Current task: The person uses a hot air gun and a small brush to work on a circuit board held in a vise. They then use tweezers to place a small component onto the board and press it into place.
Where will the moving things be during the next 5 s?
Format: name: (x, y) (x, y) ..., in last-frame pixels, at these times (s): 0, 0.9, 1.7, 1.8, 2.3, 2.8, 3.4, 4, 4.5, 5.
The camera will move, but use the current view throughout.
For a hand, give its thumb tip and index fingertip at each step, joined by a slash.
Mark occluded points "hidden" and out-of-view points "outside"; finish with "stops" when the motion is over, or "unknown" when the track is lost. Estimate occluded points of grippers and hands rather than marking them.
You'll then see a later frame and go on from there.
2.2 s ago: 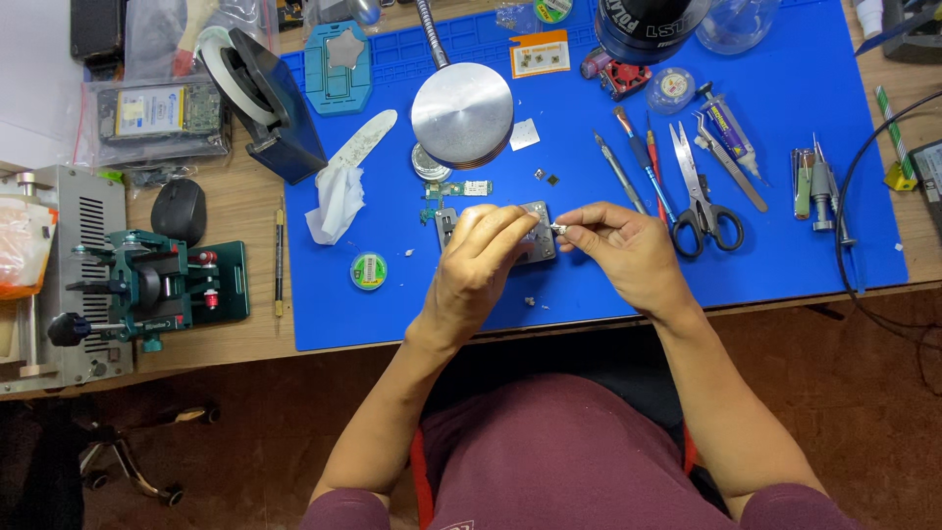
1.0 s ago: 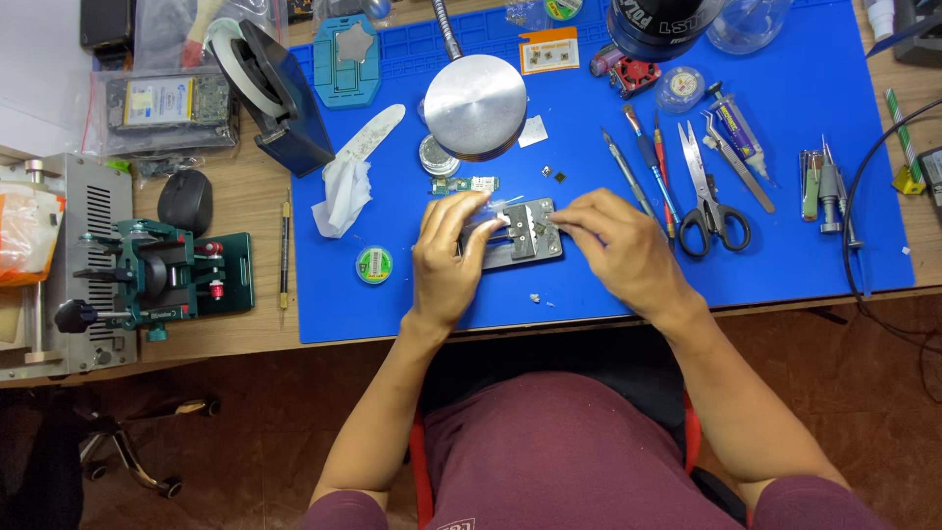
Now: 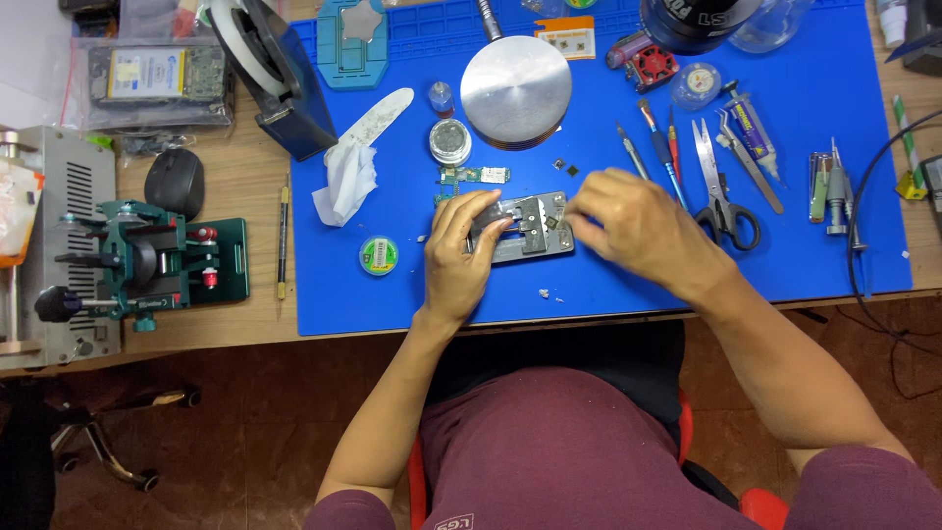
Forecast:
small clear plastic bottle: (490, 215) (493, 217) (490, 216) (494, 214) (491, 216) (492, 215) (468, 210) (441, 184) (449, 187) (449, 187)
tiny square chip: (552, 222) (552, 222) (552, 222) (552, 222) (552, 222) (552, 222) (552, 222) (562, 218) (570, 215) (556, 215)
left hand: (508, 221)/(499, 193) (511, 220)/(501, 193) (509, 220)/(499, 192) (509, 219)/(499, 191) (510, 219)/(499, 191) (510, 219)/(500, 191) (489, 214)/(466, 186) (454, 196)/(438, 164) (490, 223)/(488, 206) (548, 213)/(551, 215)
right hand: (564, 216)/(580, 222) (556, 224)/(568, 229) (548, 217)/(564, 224) (550, 221)/(566, 227) (557, 209)/(565, 214) (566, 230)/(569, 234) (610, 207)/(608, 207) (558, 247)/(565, 239) (580, 212)/(574, 213) (567, 208)/(568, 207)

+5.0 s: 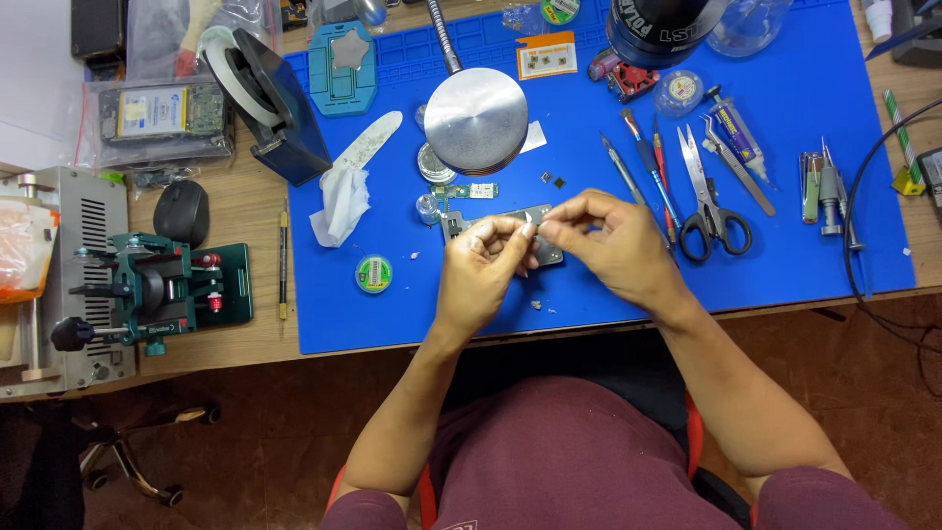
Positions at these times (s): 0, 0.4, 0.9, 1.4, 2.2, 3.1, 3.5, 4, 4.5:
left hand: (528, 227)/(532, 228) (529, 229)/(534, 236) (527, 218)/(536, 225) (523, 218)/(537, 224) (514, 204)/(515, 234) (528, 227)/(535, 237) stops
right hand: (544, 222)/(546, 221) (575, 194)/(585, 227) (550, 230)/(546, 218) (550, 228)/(545, 218) (545, 236)/(545, 227) (545, 222)/(543, 228) (557, 212)/(559, 214) (551, 225)/(545, 231) (553, 224)/(552, 213)

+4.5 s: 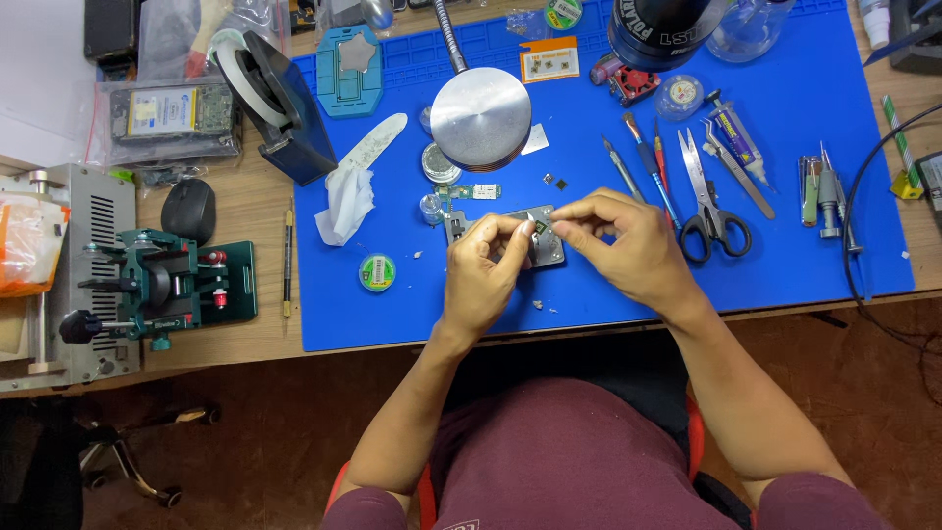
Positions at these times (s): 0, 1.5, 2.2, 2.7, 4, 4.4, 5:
left hand: (529, 222)/(533, 234) (532, 229)/(536, 239) (503, 210)/(508, 242) (515, 234)/(518, 225) (552, 265)/(542, 238) stops
right hand: (555, 224)/(555, 213) (548, 238)/(547, 228) (553, 229)/(552, 220) (566, 218)/(561, 208) (574, 241)/(581, 195) (583, 238)/(582, 197) (566, 252)/(578, 187)

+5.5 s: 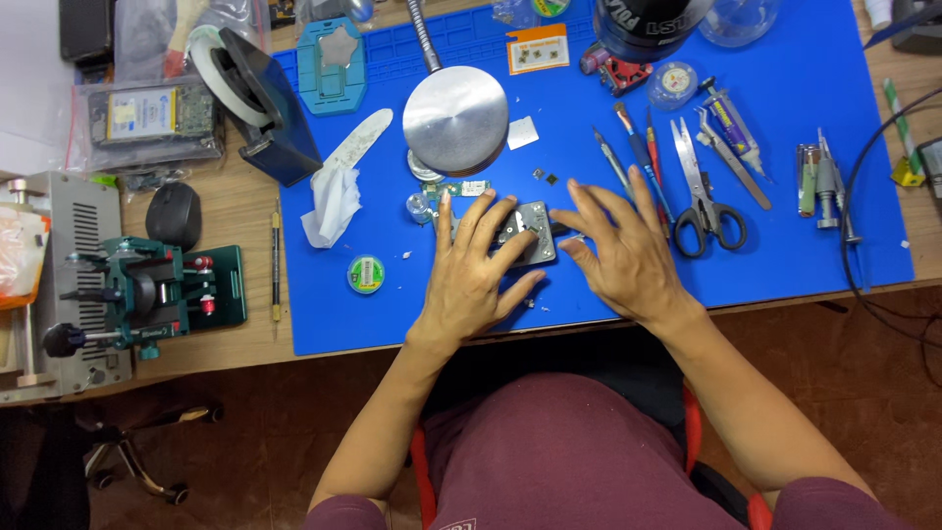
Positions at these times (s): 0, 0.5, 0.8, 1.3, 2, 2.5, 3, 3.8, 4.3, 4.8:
left hand: (546, 269)/(534, 235) (545, 270)/(533, 235) (543, 269)/(522, 220) (536, 268)/(514, 214) (549, 268)/(536, 236) (542, 265)/(532, 235) (544, 264)/(533, 234) (543, 263)/(528, 229) (543, 267)/(531, 235) (538, 267)/(515, 212)

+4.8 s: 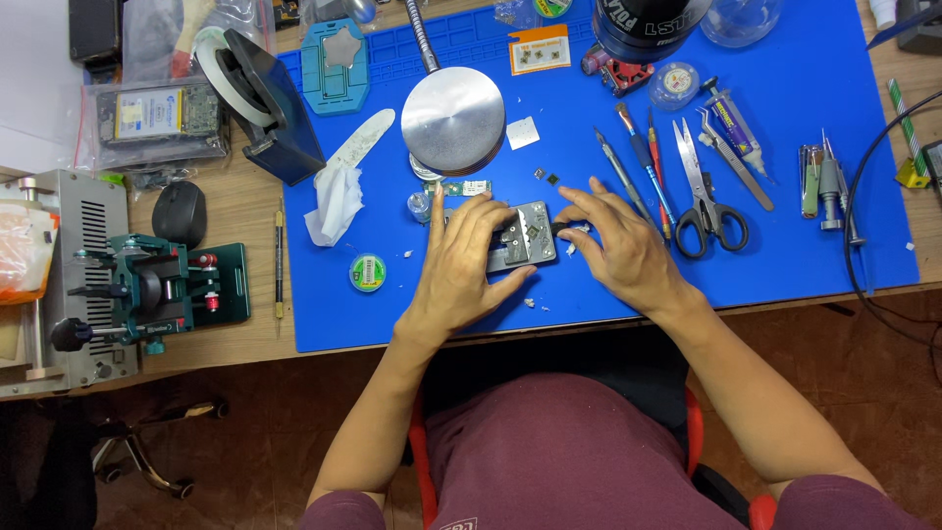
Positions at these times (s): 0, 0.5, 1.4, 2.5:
small clear plastic bottle: (419, 206) (419, 206) (419, 206) (454, 217)
left hand: (537, 268)/(515, 212) (542, 269)/(534, 232) (341, 255)/(331, 243) (466, 232)/(451, 197)
right hand: (563, 231)/(561, 191) (563, 233)/(564, 191) (546, 277)/(551, 274) (532, 236)/(539, 225)

